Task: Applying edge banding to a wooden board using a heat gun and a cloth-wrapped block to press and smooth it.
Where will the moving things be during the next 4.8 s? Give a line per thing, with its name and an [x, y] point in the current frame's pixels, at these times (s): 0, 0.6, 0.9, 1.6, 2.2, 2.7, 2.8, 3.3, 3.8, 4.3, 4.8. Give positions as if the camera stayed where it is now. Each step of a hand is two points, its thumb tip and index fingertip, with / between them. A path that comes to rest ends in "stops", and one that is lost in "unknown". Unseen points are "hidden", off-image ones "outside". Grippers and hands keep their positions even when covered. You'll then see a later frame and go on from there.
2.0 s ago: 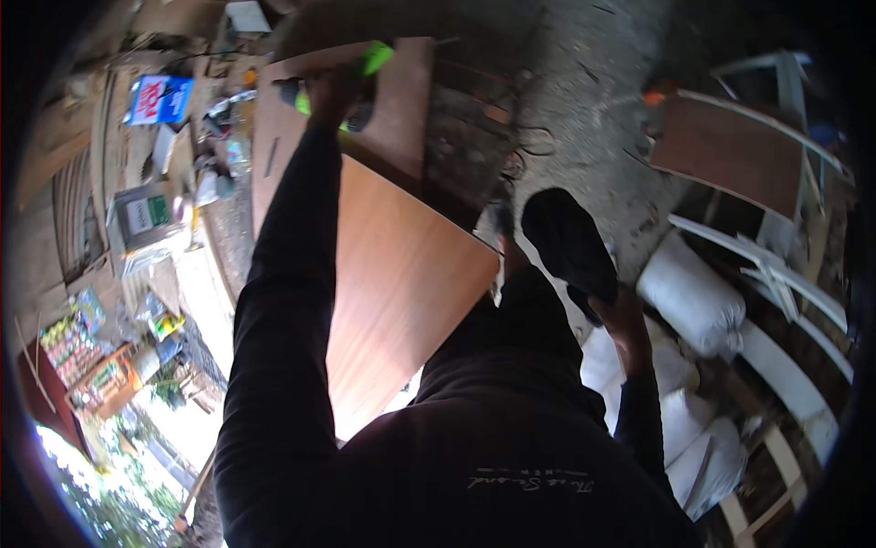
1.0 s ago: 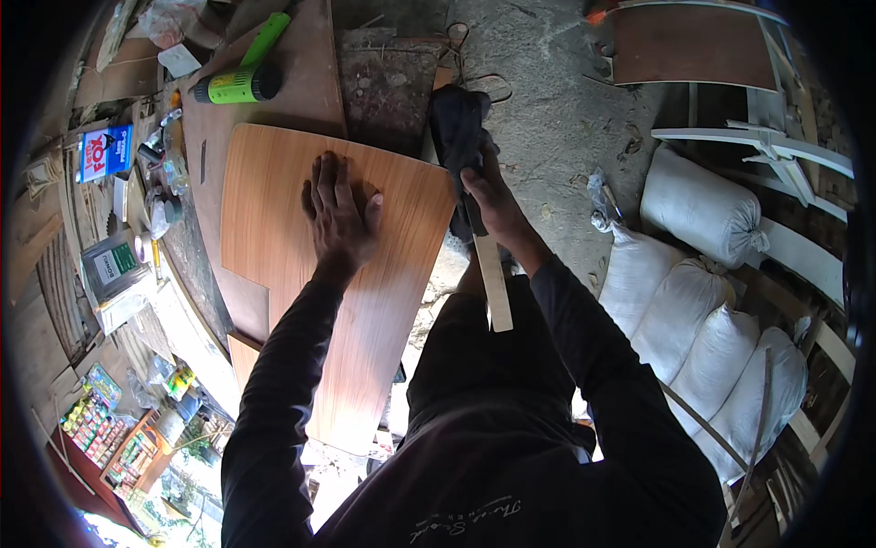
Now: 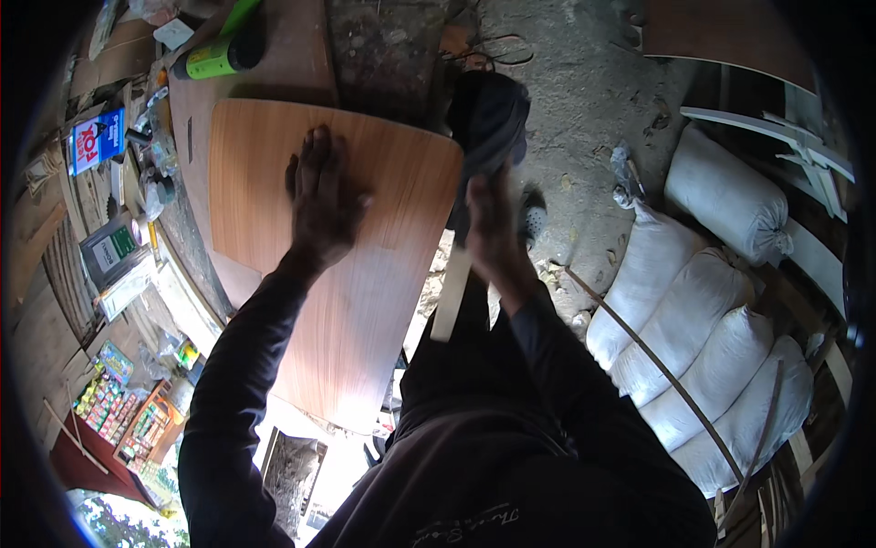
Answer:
dark cloth: [489, 130] [478, 112] [461, 105] [452, 107] [552, 189] [584, 156] [592, 176] [606, 221] [617, 336] [598, 267] [670, 236]
long pale wooden block: [454, 281] [463, 282] [512, 256] [525, 237] [527, 331] [548, 284] [580, 326] [621, 319] [612, 272] hidden hidden
left hand: [366, 191]/[334, 137] [358, 211]/[337, 154] [362, 213]/[339, 154] [361, 212]/[335, 155] [355, 216]/[328, 154] [345, 211]/[320, 154] [365, 207]/[345, 152] [591, 257]/[593, 242] [630, 323]/[613, 300] [647, 397]/[651, 382] [654, 306]/[629, 236]
right hand: [469, 172]/[489, 146] [472, 168]/[510, 129] [476, 163]/[486, 112] [460, 168]/[473, 105] [571, 242]/[549, 213] [580, 261]/[570, 208] [607, 281]/[592, 231] [623, 277]/[622, 271] [601, 261]/[608, 254] [629, 281]/[626, 268] [653, 258]/[651, 245]

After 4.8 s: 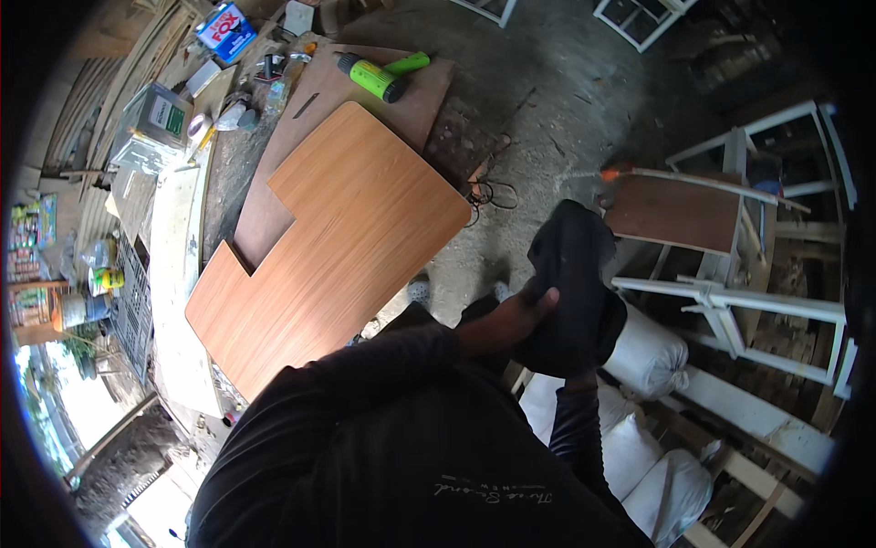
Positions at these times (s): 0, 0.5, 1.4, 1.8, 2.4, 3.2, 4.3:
notched wood-grain board: [328, 249] [328, 249] [318, 258] [297, 258] [359, 248] [376, 258] [382, 274]
dark cloth: [572, 290] [591, 222] [586, 194] [591, 175] [599, 206] [514, 359] [520, 279]
long pale wooden block: hidden hidden [658, 282] [661, 259] [665, 296] [522, 432] [495, 365]
left hand: [559, 290]/[548, 274] [582, 263]/[567, 254] [390, 276]/[385, 264] [355, 266]/[352, 265] [395, 341]/[382, 328] [395, 341]/[392, 338] [376, 217]/[356, 190]
right hand: [560, 319]/[560, 315] [597, 256]/[596, 254] [590, 225]/[588, 223] [553, 172]/[550, 168] [578, 181]/[576, 176] [510, 349]/[517, 341] [486, 297]/[502, 284]

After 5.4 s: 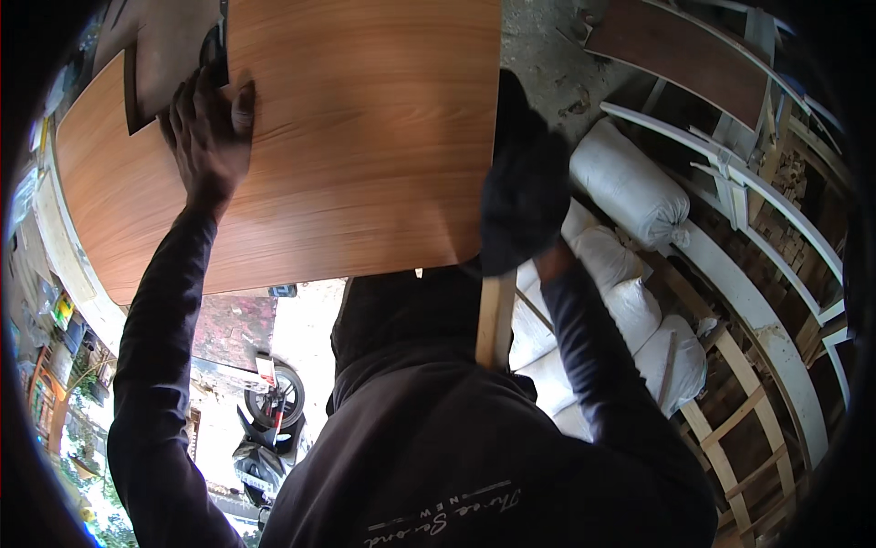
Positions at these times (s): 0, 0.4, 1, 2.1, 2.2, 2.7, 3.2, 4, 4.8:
dark cloth: [524, 185] [473, 276] [471, 279] [517, 185] [515, 166] [514, 98] [510, 42] [521, 40] [545, 5]
long pale wooden block: [495, 315] [472, 348] [412, 363] [487, 291] [485, 278] [489, 219] [490, 150] [501, 143] hidden
left hand: [253, 88]/[210, 62] [259, 87]/[211, 62] [263, 86]/[214, 60] [248, 91]/[210, 61] [249, 93]/[213, 61] [248, 45]/[230, 66] [250, 44]/[232, 73] [259, 38]/[236, 69] [261, 36]/[235, 70]
right hand: [469, 193]/[494, 163] [453, 250]/[479, 222] [423, 257]/[460, 238] [466, 197]/[500, 175] [466, 191]/[497, 169] [547, 87]/[547, 99] [544, 51]/[549, 64] [546, 35]/[540, 38] [539, 44]/[527, 38]

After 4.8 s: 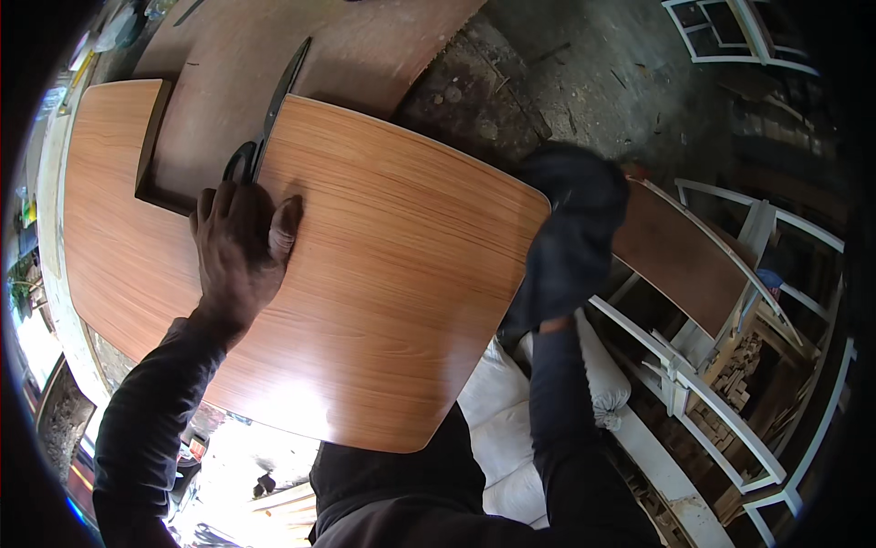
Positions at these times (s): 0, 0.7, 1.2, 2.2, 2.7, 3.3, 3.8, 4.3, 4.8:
notched wood-grain board: [294, 274] [294, 274] [294, 274] [294, 274] [294, 274] [256, 248] [251, 285] [255, 292] [297, 339]
dark cloth: [569, 233] [528, 301] [494, 336] [492, 386] [547, 435] [635, 327] [538, 68] hidden [107, 321]
long pale wooden block: hidden hidden hidden [398, 434] [491, 505] [545, 426] [634, 165] [179, 117] [147, 259]
left hand: [298, 200]/[261, 212] [300, 200]/[261, 213] [289, 187]/[257, 190] [294, 166]/[266, 152] [400, 392]/[394, 362] [349, 409]/[341, 400] [351, 441]/[360, 435] [371, 441]/[386, 412] [461, 344]/[486, 318]
right hand: [546, 272]/[538, 260] [538, 314]/[528, 349] [516, 351]/[508, 383] [485, 416]/[486, 423] [558, 454]/[551, 455] [686, 332]/[675, 329] [529, 9]/[522, 28] unknown

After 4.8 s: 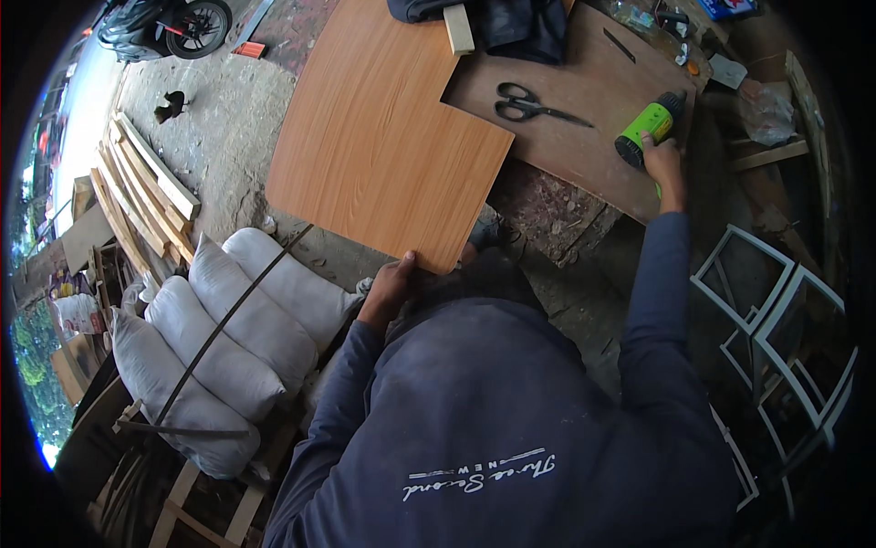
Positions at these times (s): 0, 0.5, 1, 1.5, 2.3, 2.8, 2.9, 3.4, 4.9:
notched wood-grain board: [381, 130] [383, 118] [393, 112] stops
green heat gun: [650, 127] [647, 126] [572, 343] [516, 353] [519, 341] [499, 351] [496, 351] [472, 360] [462, 349]
left hand: [409, 250]/[425, 265] [327, 226]/[311, 212] [408, 265]/[420, 253] [337, 264]/[331, 259] [322, 290]/[321, 284] [322, 287]/[320, 285] [323, 282]/[322, 282] [327, 277]/[325, 279] [328, 272]/[325, 275]
right hand: [637, 124]/[662, 127] [632, 156]/[661, 138] [551, 350]/[547, 340] [514, 364]/[494, 360] [517, 344]/[494, 343] [492, 358]/[472, 354] [487, 358]/[467, 354] [452, 363]/[438, 357] [450, 360]/[431, 354]

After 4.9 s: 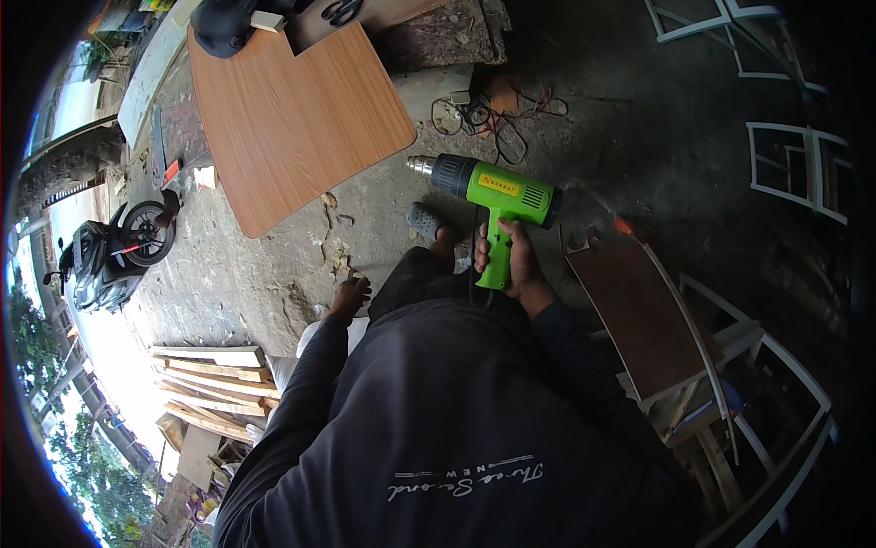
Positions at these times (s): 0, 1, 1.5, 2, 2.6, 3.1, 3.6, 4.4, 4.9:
green heat gun: [497, 189] [501, 188] [503, 32] outside outside stops
dark cloth: [233, 22] [233, 22] [233, 22] [233, 22] outside hidden [138, 136] [544, 264] [427, 131]
long pale wooden block: [267, 21] [267, 21] [267, 21] [267, 21] [239, 2] outside outside [640, 170] [454, 75]
left hand: [365, 276]/[369, 285] [363, 263]/[366, 269] [364, 257]/[370, 262] [397, 288]/[409, 291] [369, 251]/[379, 260] [143, 129]/[139, 127] [163, 125]/[139, 95] [516, 303]/[518, 260] [320, 83]/[300, 51]
right hand: [503, 216]/[485, 232] [511, 217]/[495, 232] [528, 79]/[531, 44] outside [235, 31]/[248, 10] outside [294, 177]/[303, 118] [577, 235]/[564, 223] [431, 117]/[439, 109]

